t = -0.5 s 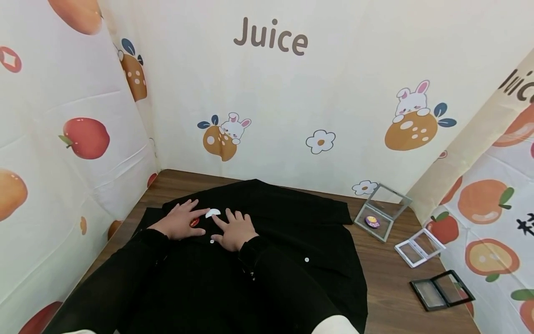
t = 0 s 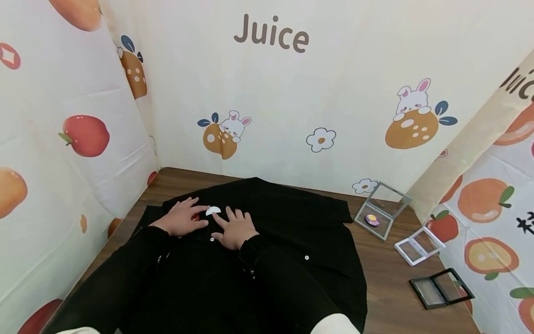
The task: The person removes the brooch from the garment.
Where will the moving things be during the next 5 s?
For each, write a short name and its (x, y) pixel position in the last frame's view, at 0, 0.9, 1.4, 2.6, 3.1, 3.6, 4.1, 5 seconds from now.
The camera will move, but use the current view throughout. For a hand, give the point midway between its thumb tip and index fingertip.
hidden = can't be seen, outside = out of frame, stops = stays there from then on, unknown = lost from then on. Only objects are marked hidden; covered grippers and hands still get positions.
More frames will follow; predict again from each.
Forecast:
round cartoon-print brooch with white back: (213, 211) (214, 211) (215, 209) (205, 210) (206, 205) (218, 205) (234, 205) (267, 247)
left hand: (206, 215) (207, 211) (207, 210) (198, 209) (197, 204) (209, 203) (226, 207) (258, 250)
right hand: (210, 225) (210, 224) (210, 224) (210, 224) (218, 219) (230, 213) (239, 207) (273, 247)

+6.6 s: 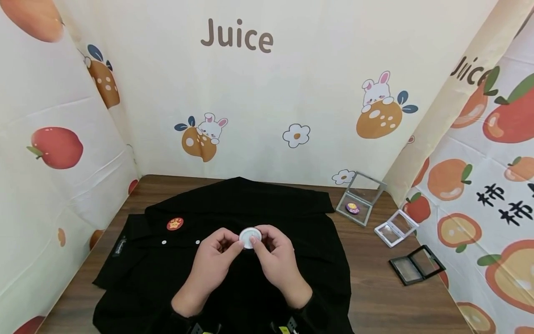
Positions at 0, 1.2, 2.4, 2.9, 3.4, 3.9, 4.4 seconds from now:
round cartoon-print brooch with white back: (250, 238) (249, 240) (254, 252) (257, 254) (262, 248) (297, 243) (355, 228)
left hand: (241, 244) (240, 244) (246, 254) (238, 251) (217, 256) stops
right hand: (249, 237) (249, 241) (253, 253) (254, 257) (260, 251) (294, 247) (355, 231)

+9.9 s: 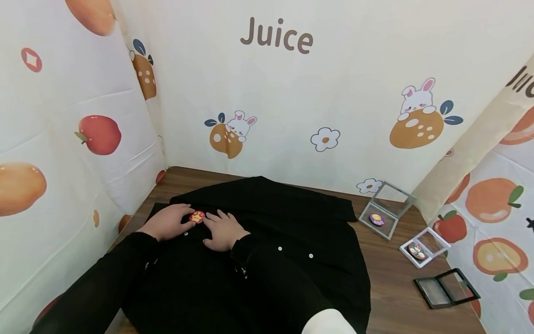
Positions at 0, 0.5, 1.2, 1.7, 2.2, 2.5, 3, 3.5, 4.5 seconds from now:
left hand: (192, 220) (194, 220) (198, 212) (194, 204) (194, 213) stops

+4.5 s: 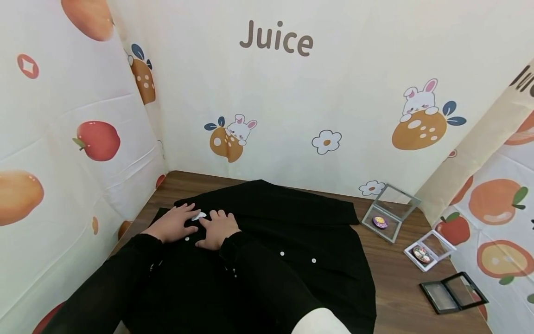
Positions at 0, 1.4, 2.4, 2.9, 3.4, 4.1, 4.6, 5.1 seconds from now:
round red and yellow brooch with white back: (199, 216) (198, 215) (198, 215) (194, 214) (186, 215) (199, 212) (240, 223) (278, 247)
right hand: (194, 233) (193, 233) (193, 233) (193, 233) (194, 233) (208, 229) (243, 231) (272, 251)

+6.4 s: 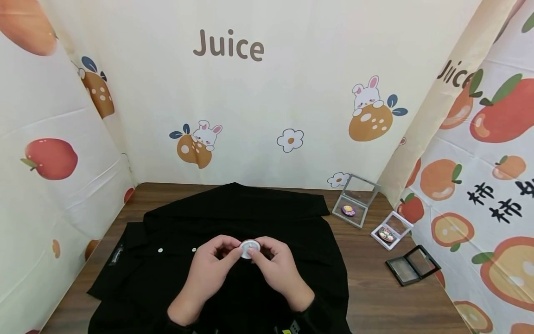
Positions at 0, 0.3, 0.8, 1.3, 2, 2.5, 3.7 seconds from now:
round red and yellow brooch with white back: (249, 249) (249, 248) (248, 249) (247, 251) (250, 260) (250, 268) (296, 249)
left hand: (241, 249) (241, 248) (240, 248) (240, 252) (241, 261) (242, 267) (211, 263)
right hand: (246, 251) (245, 250) (245, 252) (245, 254) (246, 259) (245, 268) (293, 251)

